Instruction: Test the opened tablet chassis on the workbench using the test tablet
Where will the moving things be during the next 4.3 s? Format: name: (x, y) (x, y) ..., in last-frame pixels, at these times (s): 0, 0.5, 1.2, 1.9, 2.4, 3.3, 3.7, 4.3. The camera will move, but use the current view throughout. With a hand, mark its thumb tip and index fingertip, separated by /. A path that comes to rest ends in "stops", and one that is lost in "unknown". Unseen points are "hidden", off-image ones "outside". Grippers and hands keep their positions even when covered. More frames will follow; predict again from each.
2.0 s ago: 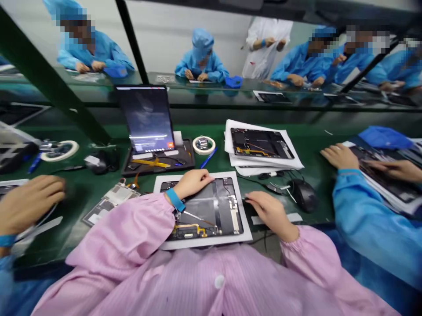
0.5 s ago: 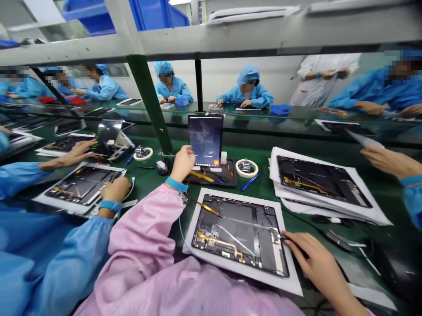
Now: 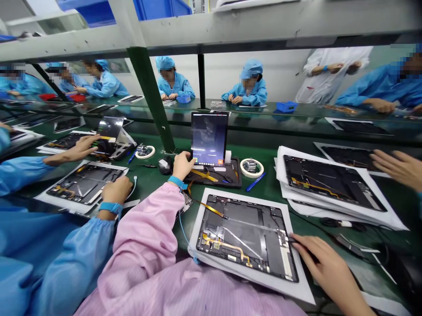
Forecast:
left hand: (195, 159)/(191, 155) (207, 169)/(202, 163) (207, 169)/(204, 156) (211, 164)/(209, 149) (215, 156)/(214, 143) (261, 208)/(253, 212) stops
right hand: (296, 248)/(290, 237) (297, 249)/(291, 237) (296, 249)/(291, 237) (296, 249)/(292, 237) (298, 248)/(292, 238) (295, 250)/(290, 236) (291, 213)/(279, 195) (304, 246)/(298, 245)

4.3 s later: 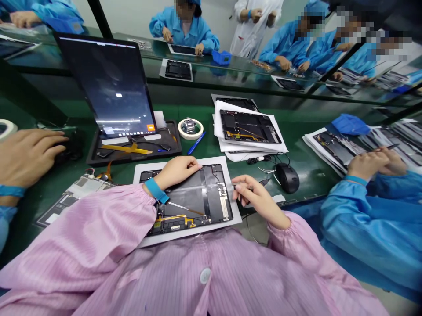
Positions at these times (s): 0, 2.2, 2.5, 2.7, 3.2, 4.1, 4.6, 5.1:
black computer mouse: (288, 176) hidden (298, 174) (296, 178) stops
black cable with plug: (236, 187) (236, 194) (236, 194) (236, 194) (257, 184) (232, 183) hidden hidden

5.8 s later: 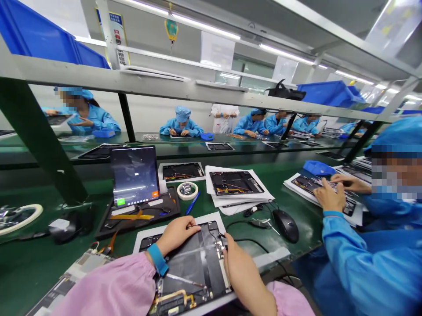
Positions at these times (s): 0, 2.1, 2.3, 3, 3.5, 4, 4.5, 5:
blue pen: (193, 204) (193, 204) (193, 204) (193, 204) (213, 206) (231, 219) (237, 230) (238, 230)
black computer mouse: (286, 225) (278, 220) (282, 225) stops
orange flex ribbon cable: hidden hidden hidden hidden (142, 254) (152, 252) (163, 254) (163, 252)
left hand: (200, 227)/(194, 231) (199, 226)/(194, 227) (199, 225)/(193, 228) (189, 213)/(187, 213) (118, 199)/(112, 202) (170, 241)/(163, 244) (172, 258)/(163, 254) (172, 257)/(163, 254)
right hand: (229, 248)/(224, 234) (262, 219)/(262, 206) (233, 242)/(226, 237) (203, 209)/(199, 209) (204, 202)/(206, 201) (218, 220)/(220, 222) (217, 230)/(221, 234) (218, 230)/(222, 235)

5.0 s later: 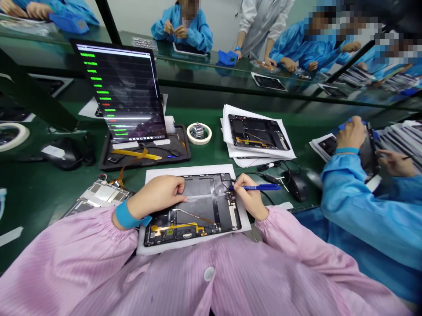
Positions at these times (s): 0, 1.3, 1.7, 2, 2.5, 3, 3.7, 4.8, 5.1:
opened tablet chassis on white paper: (194, 209) (194, 209) (194, 209) (193, 213) (194, 209) (224, 148) (178, 88) stops
blue pen: (257, 187) (206, 147) stops
orange flex ribbon cable: (179, 198) (165, 201) (167, 203) (165, 187) (166, 161) (158, 155) (169, 164) (171, 171) (170, 172)
left hand: (187, 199)/(178, 196) (167, 199)/(173, 200) (174, 200)/(171, 201) (178, 183)/(174, 185) (172, 161)/(170, 165) (164, 154)/(164, 156) (173, 170)/(176, 171) (176, 171)/(175, 174) (176, 171)/(175, 175)
right hand: (236, 184)/(239, 188) (202, 169)/(198, 164) (199, 174)/(201, 169) (197, 177)/(203, 170) (199, 174)/(203, 172) (240, 125)/(234, 132) (207, 71)/(210, 72) unknown

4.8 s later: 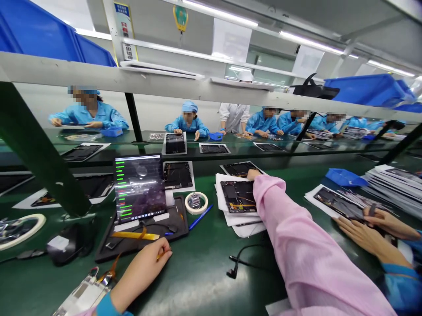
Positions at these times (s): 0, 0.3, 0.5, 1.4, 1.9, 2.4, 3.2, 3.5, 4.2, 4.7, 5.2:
opened tablet chassis on white paper: hidden hidden hidden (228, 168) (227, 152) (181, 253) (170, 309) (172, 298) stops
orange flex ribbon cable: (162, 253) (160, 256) (160, 257) (162, 252) (165, 249) (136, 227) (150, 276) (156, 271) (150, 279) stops
left hand: (168, 251)/(166, 256) (168, 251)/(166, 257) (169, 251)/(167, 257) (168, 251)/(167, 256) (168, 251)/(166, 254) (142, 229)/(142, 232) (156, 273)/(154, 278) (156, 277)/(155, 278) (144, 286)/(149, 286) stops

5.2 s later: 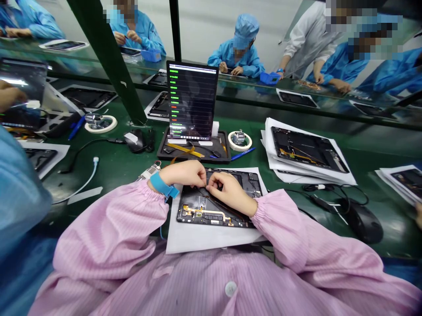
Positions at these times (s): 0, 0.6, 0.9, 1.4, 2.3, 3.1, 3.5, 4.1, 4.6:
black cable with plug: (306, 213) (306, 213) (306, 213) (306, 213) (306, 213) (306, 213) (306, 213) (286, 202) (271, 193)
left hand: (202, 186)/(203, 188) (201, 186)/(203, 189) (205, 189)/(203, 189) (204, 190)/(203, 192) (210, 191)/(204, 196) (207, 188)/(205, 189) (202, 135)/(198, 120) (241, 158)/(237, 161) (242, 174)/(233, 172)
right hand: (208, 188)/(211, 188) (208, 188)/(211, 188) (211, 188)/(211, 189) (210, 192)/(212, 191) (211, 191)/(212, 190) (216, 185)/(213, 187) (217, 185)/(215, 188) (239, 185)/(236, 183) (276, 197)/(273, 193)

